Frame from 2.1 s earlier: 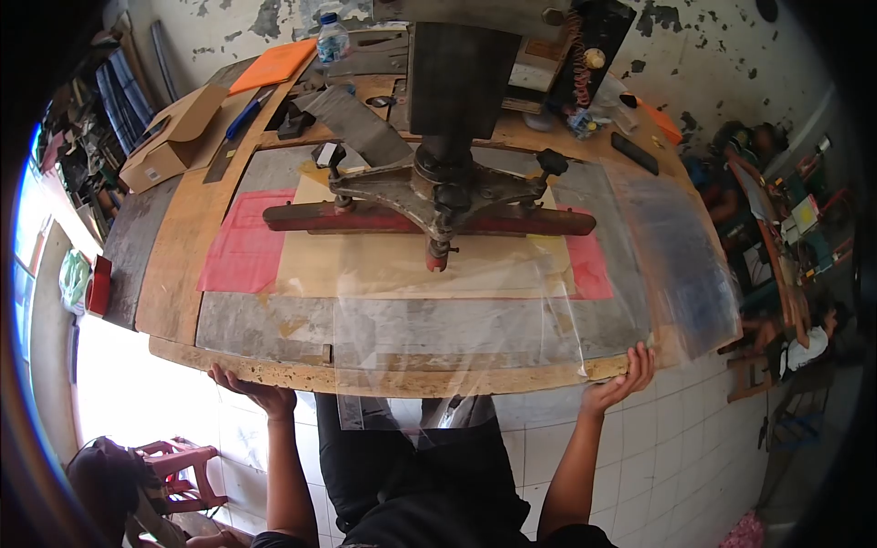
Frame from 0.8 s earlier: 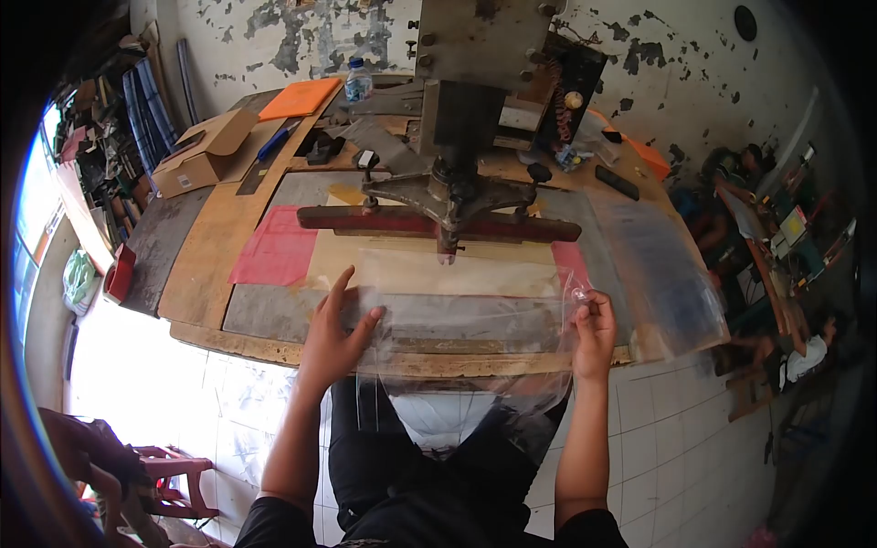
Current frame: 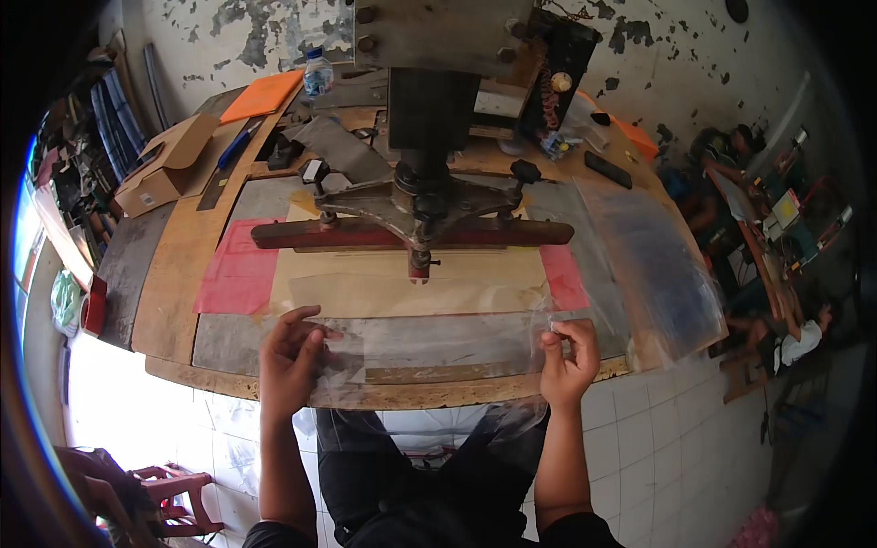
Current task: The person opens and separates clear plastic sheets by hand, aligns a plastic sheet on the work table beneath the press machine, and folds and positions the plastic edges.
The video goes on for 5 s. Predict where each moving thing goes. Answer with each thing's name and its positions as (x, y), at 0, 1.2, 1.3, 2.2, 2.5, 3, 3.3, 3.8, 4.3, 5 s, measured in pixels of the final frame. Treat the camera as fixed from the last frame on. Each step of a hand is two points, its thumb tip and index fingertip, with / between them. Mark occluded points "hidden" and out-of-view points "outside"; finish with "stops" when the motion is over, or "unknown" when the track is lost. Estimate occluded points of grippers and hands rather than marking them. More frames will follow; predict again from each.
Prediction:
clear plastic sheet: (432, 349) (409, 356) (408, 356) (418, 356) (428, 364) (430, 379) (435, 395) (443, 393) (442, 397) (412, 397)
left hand: (320, 333)/(318, 310) (312, 335)/(315, 314) (312, 334)/(316, 314) (306, 328)/(297, 298) (316, 330)/(312, 311) (302, 339)/(336, 316) (316, 378)/(333, 338) (332, 403)/(331, 336) (329, 415)/(341, 374) (333, 420)/(306, 319)
right hand: (543, 333)/(555, 325) (543, 315)/(549, 307) (543, 315)/(549, 306) (548, 320)/(554, 311) (550, 321)/(553, 313) (573, 343)/(583, 330) (580, 342)/(586, 331) (587, 346)/(594, 335) (601, 368)/(608, 355) (565, 407)/(550, 331)

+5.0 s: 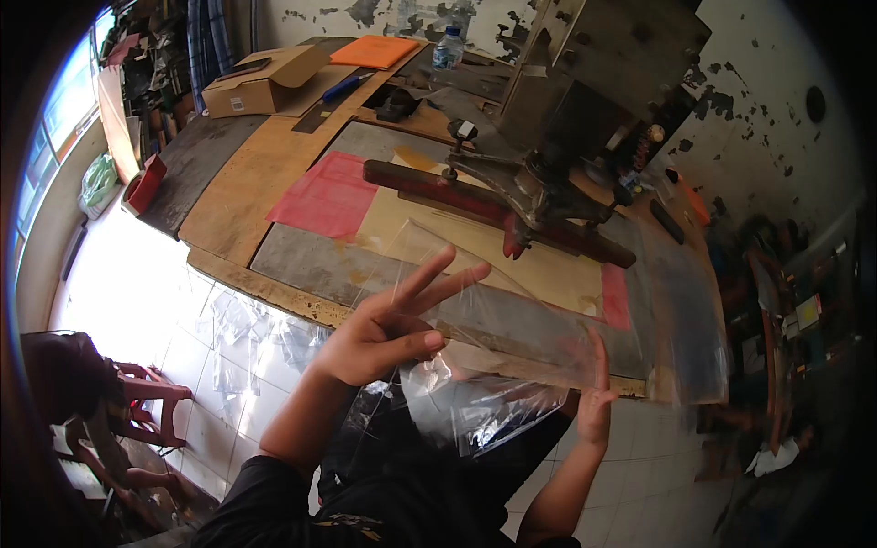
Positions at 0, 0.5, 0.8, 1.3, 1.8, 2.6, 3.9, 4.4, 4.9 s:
clear plastic sheet: (493, 349) (466, 381) (465, 399) (501, 411) (494, 429) (481, 413) (490, 408) (479, 412) (472, 398)
left hand: (438, 343)/(447, 244) (342, 307)/(328, 256) (480, 465)/(477, 401) (500, 443)/(532, 405) (480, 415)/(485, 414) (478, 425)/(460, 411) (474, 426)/(478, 405) (465, 414)/(468, 404) (415, 409)/(404, 400)
right hand: (614, 390)/(609, 329) (530, 421)/(593, 354) (490, 433)/(551, 357) (502, 432)/(541, 367) (521, 407)/(516, 393) (515, 454)/(536, 366) (513, 437)/(549, 377) (509, 419)/(515, 405) (547, 403)/(561, 388)

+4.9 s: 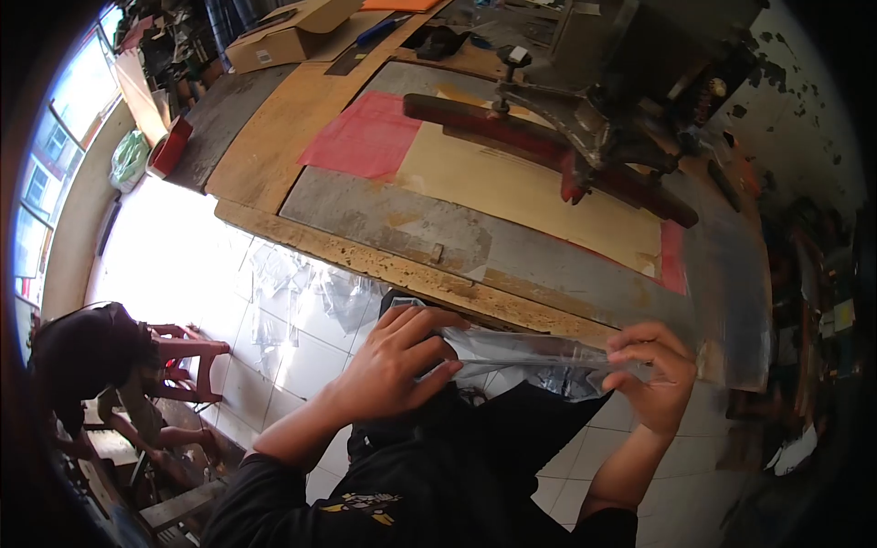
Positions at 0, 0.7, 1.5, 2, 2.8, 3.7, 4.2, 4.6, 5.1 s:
clear plastic sheet: (521, 362) (499, 368) (472, 316) (449, 322) (404, 338) (427, 387) (367, 370) (311, 308) (278, 485)
left hand: (455, 370)/(443, 359) (398, 360)/(385, 348) (376, 243)/(373, 205) (353, 236)/(332, 195) (423, 353)/(413, 296) (402, 358)/(392, 337) (330, 302)/(312, 285) (146, 266)/(153, 256) (133, 453)/(121, 431)
right hand: (604, 375)/(620, 357) (675, 375)/(673, 363) (634, 286)/(629, 281) (588, 276)/(607, 263) (452, 338)/(462, 319) (444, 397)/(449, 344) (407, 417)/(415, 392) (456, 369)/(462, 342) (467, 501)/(401, 475)

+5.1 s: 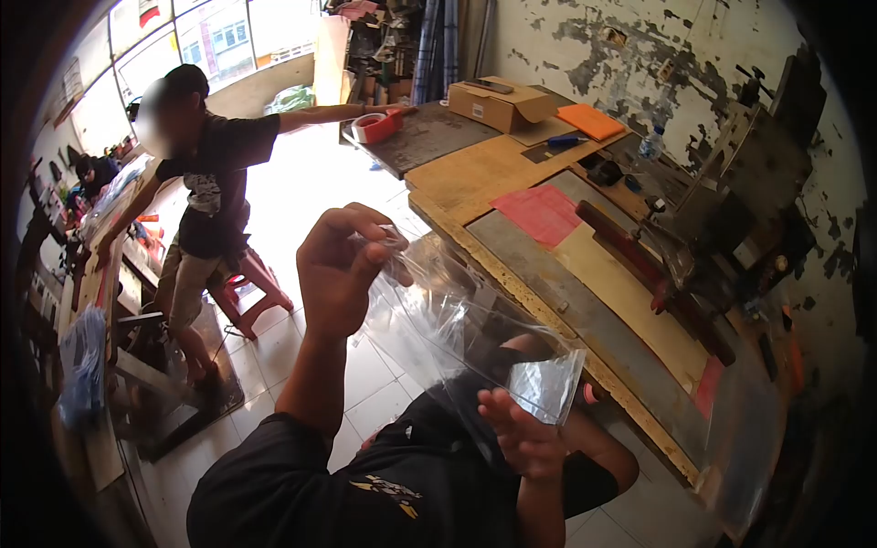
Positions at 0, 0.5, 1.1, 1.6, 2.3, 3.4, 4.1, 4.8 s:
clear plastic sheet: (466, 342) (516, 464) (576, 396) (581, 366) (574, 344) (554, 353) (545, 355) (551, 366)
left hand: (388, 246)/(379, 231) (470, 379)/(452, 349) (563, 350)/(542, 330) (574, 335)/(559, 314) (580, 345)/(569, 323) (557, 330)/(556, 319) (554, 325)/(554, 320) (556, 332)/(554, 327)
right hand: (540, 448)/(514, 402) (546, 442)/(509, 362) (608, 389)/(597, 343) (606, 381)/(590, 338) (560, 368)/(575, 335) (550, 365)/(570, 326) stops

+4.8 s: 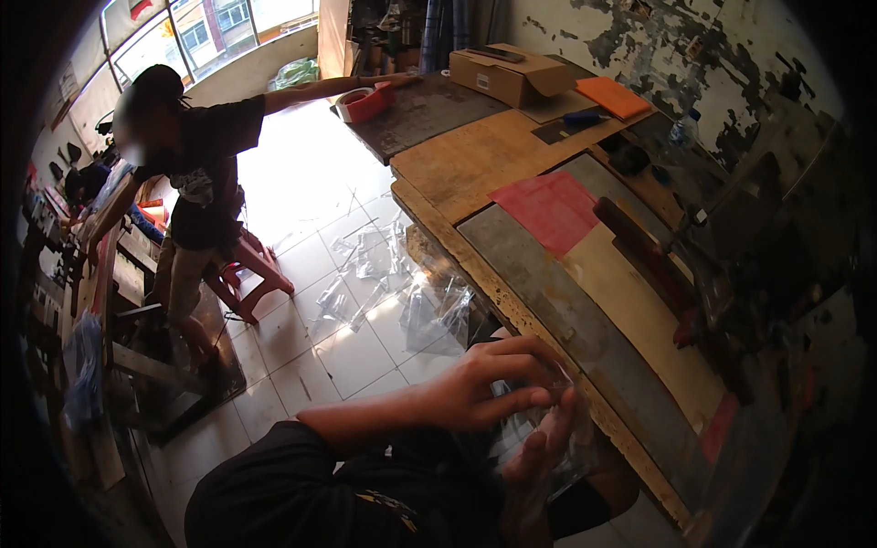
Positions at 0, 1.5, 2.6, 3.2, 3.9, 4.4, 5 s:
clear plastic sheet: (534, 438) (509, 430) (452, 452) (491, 441) (544, 437) (563, 439) (576, 442)
left hand: (544, 405)/(545, 393) (545, 379)/(557, 375) (506, 392)/(511, 384) (538, 387)/(544, 380) (584, 391)/(592, 381) (595, 386)/(597, 376) (587, 423)/(598, 395)
right hand: (534, 437)/(562, 387) (556, 448)/(553, 382) (538, 451)/(532, 381) (562, 449)/(556, 379) (593, 448)/(599, 384) (587, 453)/(603, 395) (585, 452)/(598, 401)

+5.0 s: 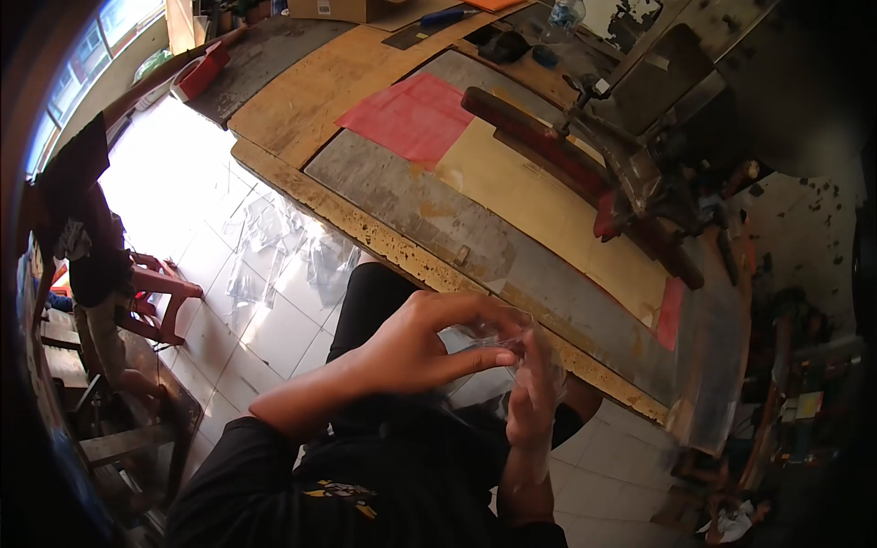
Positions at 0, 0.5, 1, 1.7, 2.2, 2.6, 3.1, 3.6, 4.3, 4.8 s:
clear plastic sheet: (504, 390) (494, 368) (504, 366) (505, 403) (509, 404) (515, 403) (511, 400) (515, 404) (510, 383) (521, 371)
left hand: (509, 371)/(514, 330) (483, 299)/(483, 296) (486, 284)/(491, 270) (525, 381)/(523, 363) (523, 351)/(528, 343) (530, 370)/(534, 357) (536, 373)/(541, 346) (530, 377)/(517, 352) (463, 351)/(444, 327) (422, 293)/(424, 260)
right hand: (521, 398)/(519, 330) (522, 400)/(547, 348) (508, 495)/(504, 462) (514, 383)/(531, 363) (542, 372)/(548, 369) (547, 376)/(554, 372) (534, 372)/(547, 364) (566, 357)/(588, 333) (608, 346)/(615, 329) (650, 321)/(647, 315)

